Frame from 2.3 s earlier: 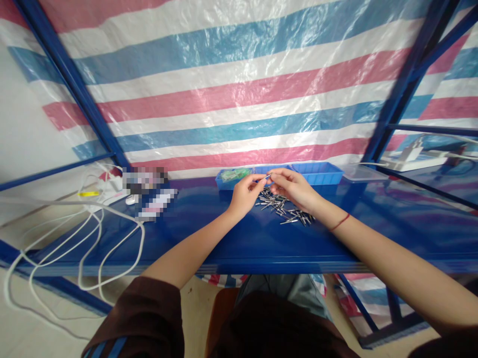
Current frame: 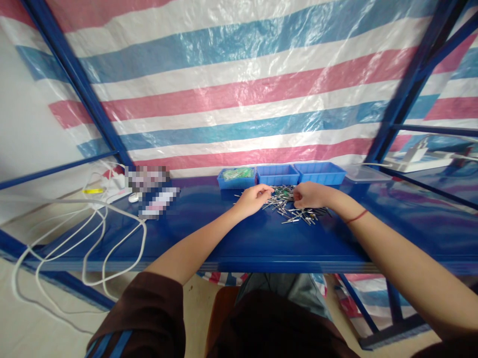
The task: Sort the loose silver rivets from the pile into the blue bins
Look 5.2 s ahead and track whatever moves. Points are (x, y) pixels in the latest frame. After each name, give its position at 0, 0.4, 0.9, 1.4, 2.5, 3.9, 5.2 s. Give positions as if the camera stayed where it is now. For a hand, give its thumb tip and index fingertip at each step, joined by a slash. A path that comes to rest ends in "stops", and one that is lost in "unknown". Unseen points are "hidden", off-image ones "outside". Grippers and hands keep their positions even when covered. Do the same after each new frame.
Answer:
silver rivet: hidden (289, 204) (274, 187) (271, 183) (271, 180) (296, 160) hidden
left hand: (270, 193)/(274, 193) (270, 194)/(274, 194) (274, 193)/(274, 190) (270, 183)/(272, 182) (270, 182)/(271, 179) (269, 186)/(273, 184) (274, 197)/(279, 195)
right hand: (297, 205)/(298, 206) (290, 204)/(293, 206) (275, 186)/(276, 188) (272, 182)/(270, 193) (273, 180)/(274, 187) (294, 156)/(296, 162) (293, 206)/(292, 206)

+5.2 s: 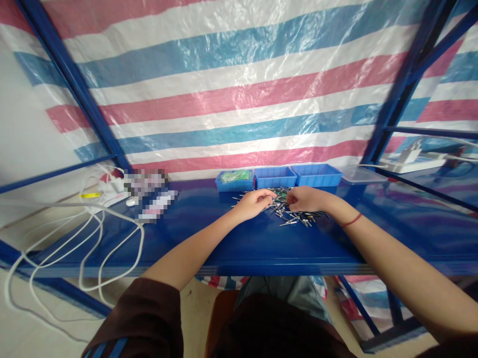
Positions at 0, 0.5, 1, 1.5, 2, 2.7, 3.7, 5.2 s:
silver rivet: hidden (281, 199) (279, 190) (273, 187) (270, 185) (267, 183) (288, 176) hidden
left hand: (271, 199)/(276, 198) (272, 199)/(277, 199) (272, 200)/(278, 199) (272, 198)/(271, 190) (267, 186)/(267, 186) (265, 185)/(265, 184) (262, 187)/(267, 185) (275, 198)/(274, 196)
right hand: (291, 208)/(290, 209) (287, 203)/(284, 205) (283, 193)/(280, 194) (275, 187)/(275, 187) (271, 182)/(271, 185) (269, 183)/(271, 181) (291, 179)/(287, 180) (278, 191)/(274, 191)

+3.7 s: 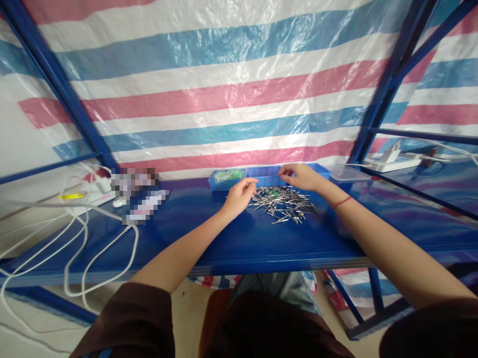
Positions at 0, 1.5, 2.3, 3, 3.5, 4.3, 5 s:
silver rivet: hidden (267, 191) (265, 192) (272, 167) hidden hidden hidden
left hand: (254, 186)/(259, 184) (267, 197)/(266, 195) (264, 194)/(265, 198) (264, 201)/(266, 199) (264, 204)/(267, 204) stops
right hand: (283, 178)/(279, 179) (270, 190)/(266, 190) (268, 196)/(267, 194) (276, 173)/(271, 172) (296, 196)/(293, 199) (280, 198)/(275, 191) (295, 192)/(290, 192)

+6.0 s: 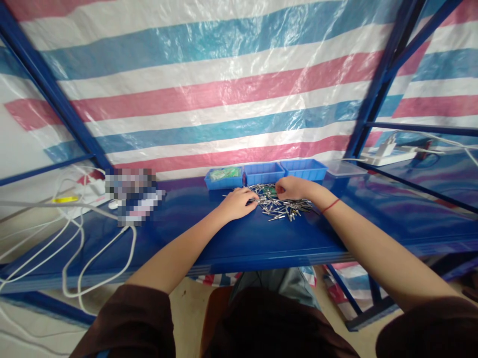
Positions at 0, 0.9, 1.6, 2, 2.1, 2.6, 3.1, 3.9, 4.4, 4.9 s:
silver rivet: hidden (271, 189) (265, 183) (256, 181) (256, 178) (256, 178) (255, 173) (270, 166) hidden hidden
silver rivet: hidden hidden hidden hidden hidden hidden hidden hidden (271, 198) (258, 182)
left hand: (256, 203)/(259, 201) (257, 203)/(259, 201) (264, 201)/(262, 191) (258, 185)/(257, 187) (256, 183)/(256, 184) (253, 180)/(254, 178) (251, 178)/(253, 175) (252, 182)/(255, 183) (254, 184)/(257, 186) (253, 188)/(254, 181)
right hand: (281, 197)/(279, 198) (277, 191)/(270, 193) (266, 183)/(265, 189) (255, 179)/(256, 182) (256, 179)/(255, 180) (255, 180)/(255, 185) (257, 177)/(255, 174) (270, 170)/(268, 171) (277, 200)/(272, 202) (266, 187)/(260, 186)

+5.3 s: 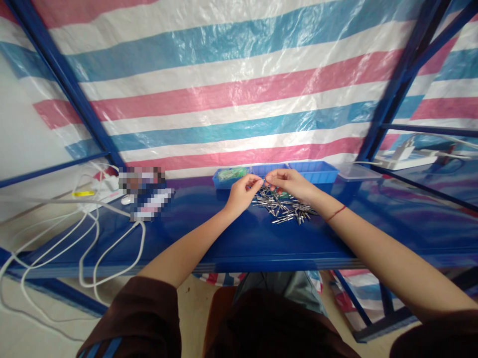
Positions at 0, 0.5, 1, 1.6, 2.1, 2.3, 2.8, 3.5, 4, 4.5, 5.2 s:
silver rivet: (265, 181) (262, 178) (262, 182) (261, 184) (274, 162) hidden hidden hidden hidden hidden hidden
silver rivet: hidden hidden hidden hidden hidden hidden (261, 191) (262, 185) (254, 180) (254, 178) (275, 167)
left hand: (262, 183)/(261, 183) (259, 181)/(260, 180) (264, 184)/(263, 184) (261, 180)/(262, 187) (251, 184)/(255, 182) (254, 193)/(261, 189) (262, 198)/(261, 194) (258, 187)/(256, 182) (255, 181)/(254, 183) (251, 178)/(253, 181) (260, 192)/(257, 185)
right hand: (265, 179)/(266, 183) (265, 179)/(264, 178) (261, 185)/(264, 183) (263, 185)/(270, 188) (276, 162)/(276, 162) (272, 172)/(268, 169) (266, 191)/(259, 193) (268, 184)/(265, 187) (253, 182)/(256, 185) (254, 178)/(256, 179) (275, 169)/(273, 168)

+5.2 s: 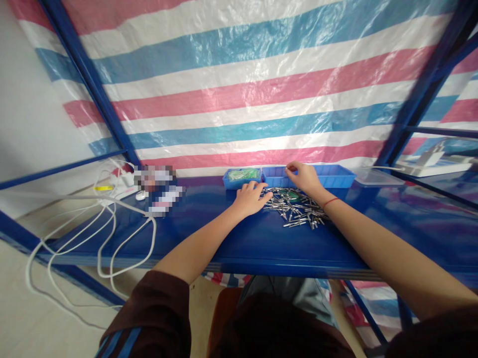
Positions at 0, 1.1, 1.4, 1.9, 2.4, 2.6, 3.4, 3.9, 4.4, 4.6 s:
left hand: (271, 194)/(268, 187) (276, 206)/(273, 197) (273, 204)/(274, 198) (270, 204)/(275, 201) (251, 199)/(255, 194) (251, 203)/(251, 197) (249, 210)/(251, 209) (262, 209)/(261, 193) unknown
right hand: (287, 171)/(285, 170) (280, 202)/(274, 200) (282, 202)/(274, 201) (295, 193)/(286, 193) (304, 190)/(297, 191) (289, 188)/(279, 187) (275, 203)/(270, 203) (312, 195)/(306, 177) (320, 214)/(314, 205) (308, 196)/(306, 198)

